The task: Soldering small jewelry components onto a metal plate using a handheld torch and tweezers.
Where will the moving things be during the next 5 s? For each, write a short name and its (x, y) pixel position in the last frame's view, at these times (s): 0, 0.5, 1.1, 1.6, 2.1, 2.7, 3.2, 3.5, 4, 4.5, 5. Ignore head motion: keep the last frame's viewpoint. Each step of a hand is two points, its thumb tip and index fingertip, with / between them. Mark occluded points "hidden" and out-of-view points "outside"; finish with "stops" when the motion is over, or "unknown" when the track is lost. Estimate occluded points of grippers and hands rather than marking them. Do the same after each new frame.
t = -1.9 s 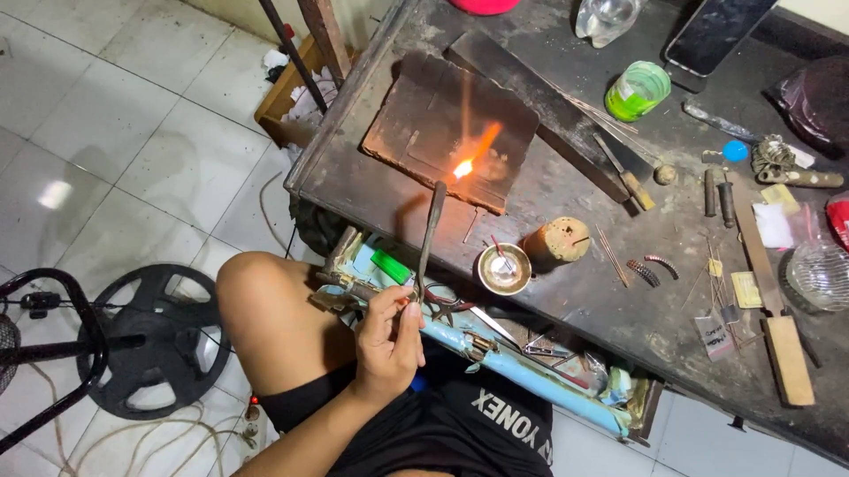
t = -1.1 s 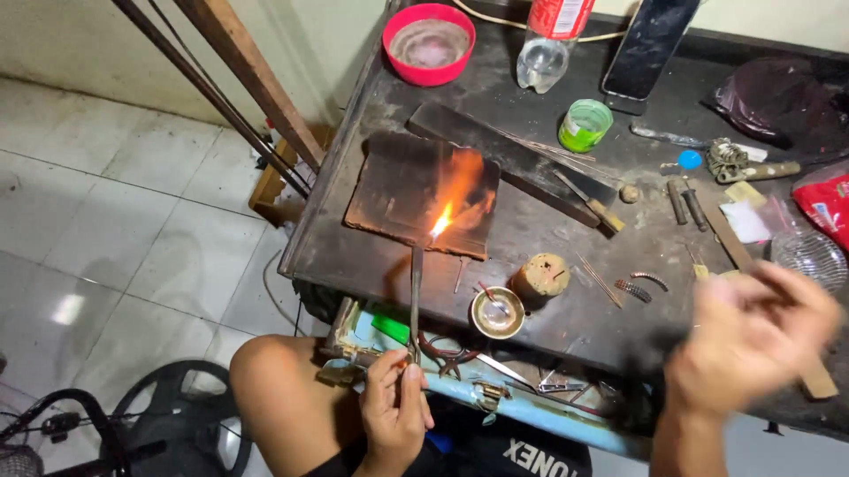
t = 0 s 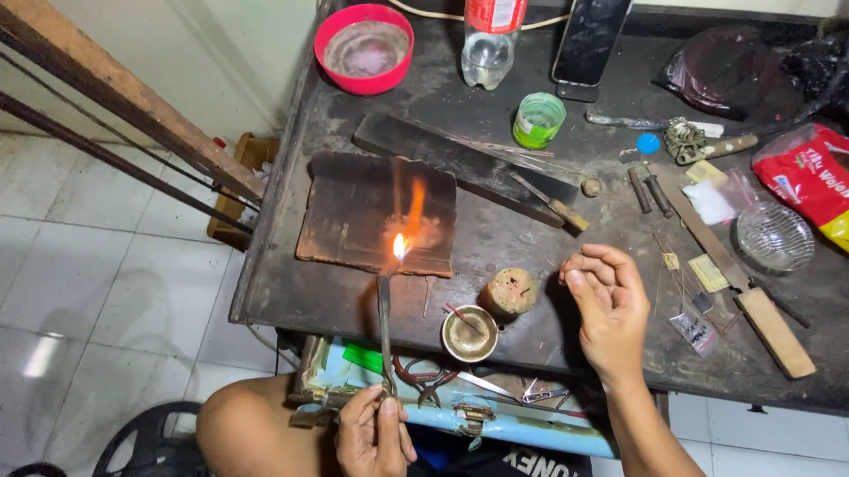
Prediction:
metal soldering torch: (386, 342) (379, 342) (377, 340) (382, 337) (372, 340) (378, 330) (386, 326) (392, 324) (392, 321) stops
small wooden-handled file: (553, 204) (553, 204) (553, 204) (553, 204) (553, 204) (562, 201) (476, 227) (471, 231) stops
left hand: (389, 405)/(381, 387) (383, 409)/(376, 392) (385, 411)/(378, 394) (386, 406)/(380, 387) (382, 407)/(372, 391) (380, 398)/(370, 380) (387, 392)/(378, 374) (392, 389)/(386, 370) stops
right hand: (574, 273)/(586, 250) (552, 284)/(566, 262) (544, 289)/(562, 263) (541, 296)/(560, 265) (550, 278)/(565, 250) (572, 221)/(575, 205) (487, 235)/(483, 217) (482, 239)/(475, 220) stops

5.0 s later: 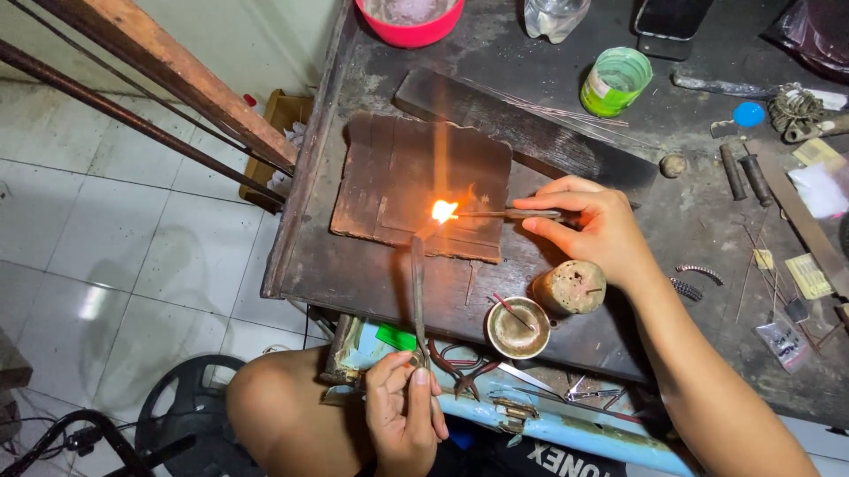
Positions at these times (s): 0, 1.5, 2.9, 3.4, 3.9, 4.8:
metal soldering torch: (418, 305) (419, 304) (423, 298) (420, 289) (419, 284) (405, 289)
small wooden-handled file: (511, 213) (511, 216) (561, 183) (683, 311) (639, 319) (547, 353)
left hand: (419, 376)/(413, 355) (418, 376)/(414, 353) (419, 369)/(416, 346) (413, 361)/(415, 338) (407, 354)/(411, 332) (408, 358)/(405, 336)
right hand: (524, 224)/(517, 204) (527, 226)/(519, 204) (569, 203)/(570, 181) (688, 314)/(697, 298) (657, 339)/(670, 322) (574, 365)/(584, 348)

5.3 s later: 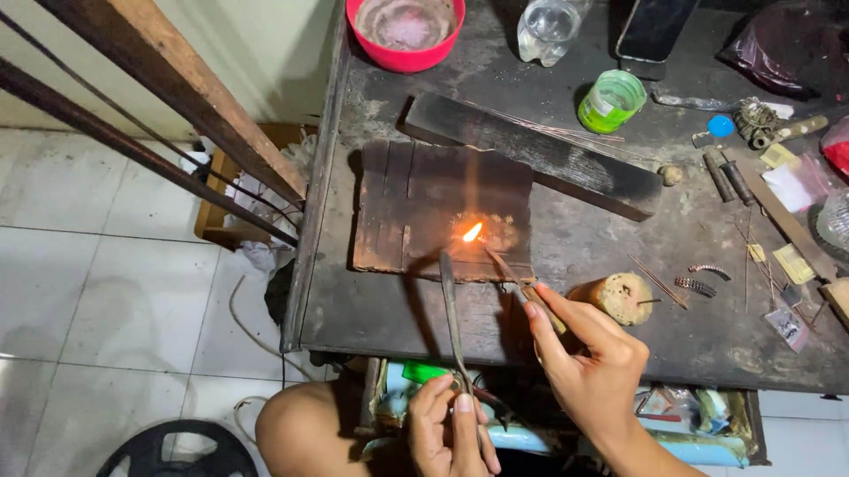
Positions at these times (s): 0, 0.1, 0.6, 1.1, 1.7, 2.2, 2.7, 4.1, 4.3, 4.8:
metal soldering torch: (452, 325) (454, 324) (459, 324) (440, 336) (47, 175) (218, 124) hidden hidden hidden hidden
small wooden-handled file: (524, 285) (522, 284) (525, 280) (585, 340) (664, 415) (645, 384) hidden (674, 327) stops
steel tweezers: (569, 399) (569, 399) (569, 399) (569, 399) (569, 399) (569, 399) (569, 399) (569, 399) outside (516, 363)
left hand: (459, 402)/(455, 379) (461, 398)/(459, 377) (464, 397)/(460, 376) (446, 406)/(433, 383) (42, 295)/outside (181, 195)/(194, 196) (293, 225)/(276, 221) outside outside (512, 324)/(541, 323)
right hand: (532, 308)/(540, 289) (530, 305)/(537, 286) (531, 297)/(538, 276) (605, 356)/(616, 336) (708, 442)/(719, 427) (677, 425)/(680, 397) unknown

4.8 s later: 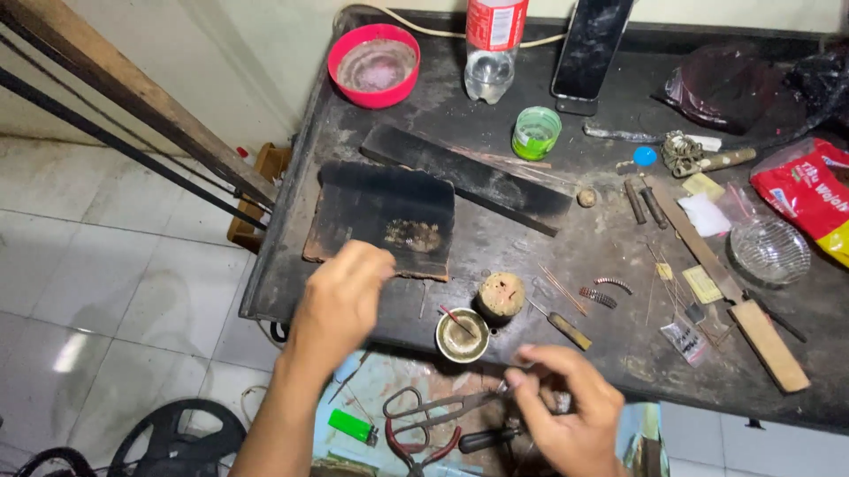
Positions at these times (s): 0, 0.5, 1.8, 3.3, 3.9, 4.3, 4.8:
steel tweezers: (426, 345) (378, 243) hidden (263, 76) (401, 290) (474, 363) (415, 306)
tiny metal jewelry piece: hidden (407, 240) hidden (292, 35) (443, 282) (521, 361) (504, 327)
left hand: (379, 292)/(402, 294) (361, 245)/(369, 242) (356, 117)/(361, 124) (279, 98)/(282, 108) (394, 288)/(396, 301) (478, 362)/(471, 376) (435, 315)/(435, 299)
right hand: (510, 378)/(523, 355) (525, 375)/(528, 371) (601, 353)/(586, 346) (597, 361)/(586, 344) (530, 377)/(541, 361) (518, 377)/(537, 363) (518, 334)/(518, 320)

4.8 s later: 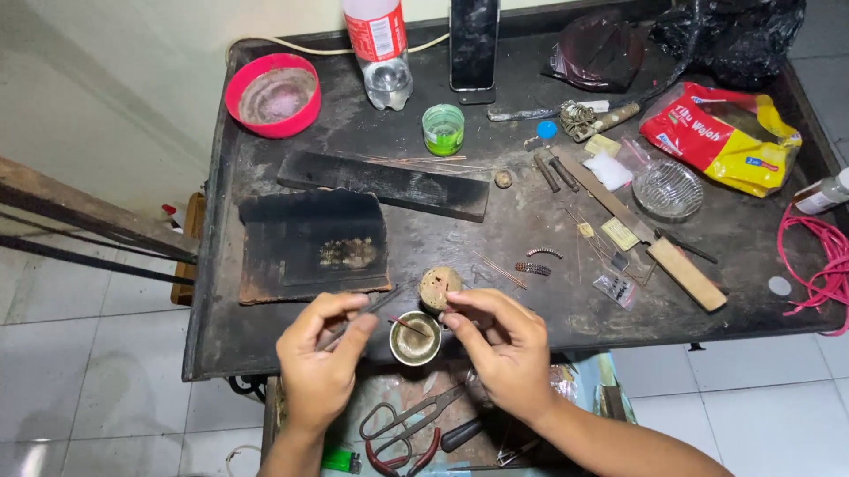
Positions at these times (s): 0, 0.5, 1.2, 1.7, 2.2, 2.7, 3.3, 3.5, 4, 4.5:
steel tweezers: (361, 315) (363, 332) (374, 359) (379, 358) (304, 282) (314, 265) (308, 265) (308, 266) (299, 275) (381, 380)
tiny metal jewelry piece: (443, 313) (450, 328) (439, 337) (438, 337) (347, 271) (348, 256) (343, 256) (343, 257) (342, 257) hidden
left hand: (373, 318)/(370, 302) (376, 334)/(373, 330) (403, 349)/(406, 346) (408, 351)/(411, 345) (321, 280)/(330, 279) (327, 264)/(338, 263) (317, 265)/(327, 261) (318, 266)/(328, 261) (317, 270)/(324, 263) (404, 349)/(398, 343)
right hand: (453, 316)/(450, 303) (461, 331)/(467, 312) (450, 345)/(456, 322) (447, 349)/(454, 325) (468, 316)/(477, 298) (500, 282)/(504, 281) (496, 280)/(497, 282) (499, 283)/(501, 282) (500, 282)/(501, 280) (520, 270)/(518, 277)

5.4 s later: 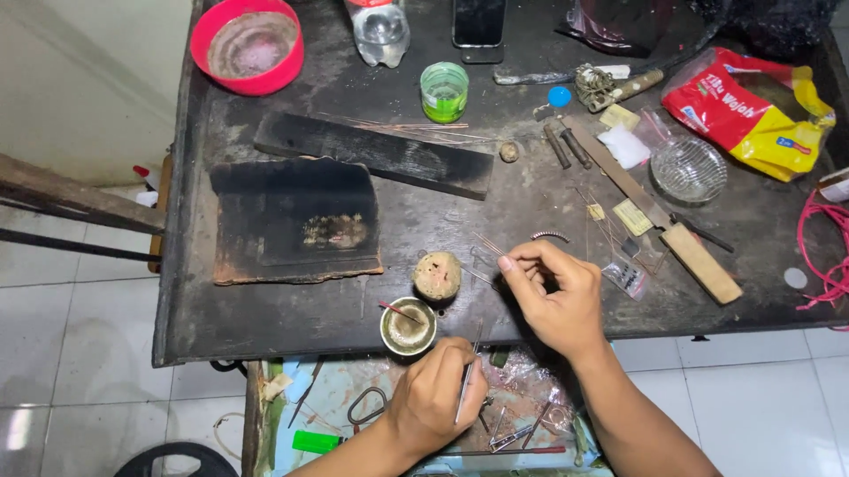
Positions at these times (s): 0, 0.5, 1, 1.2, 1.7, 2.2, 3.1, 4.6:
steel tweezers: (467, 378) (320, 309) (323, 281) stops
left hand: (477, 365)/(469, 361) (331, 295)/(326, 298) (325, 270)/(321, 274) stops
right hand: (505, 261)/(510, 270) (509, 261)/(511, 268) (497, 269)/(499, 274) (495, 270)/(496, 276) (492, 270)/(493, 279) (490, 271)/(492, 279) (494, 268)/(495, 277) (497, 268)/(499, 276)

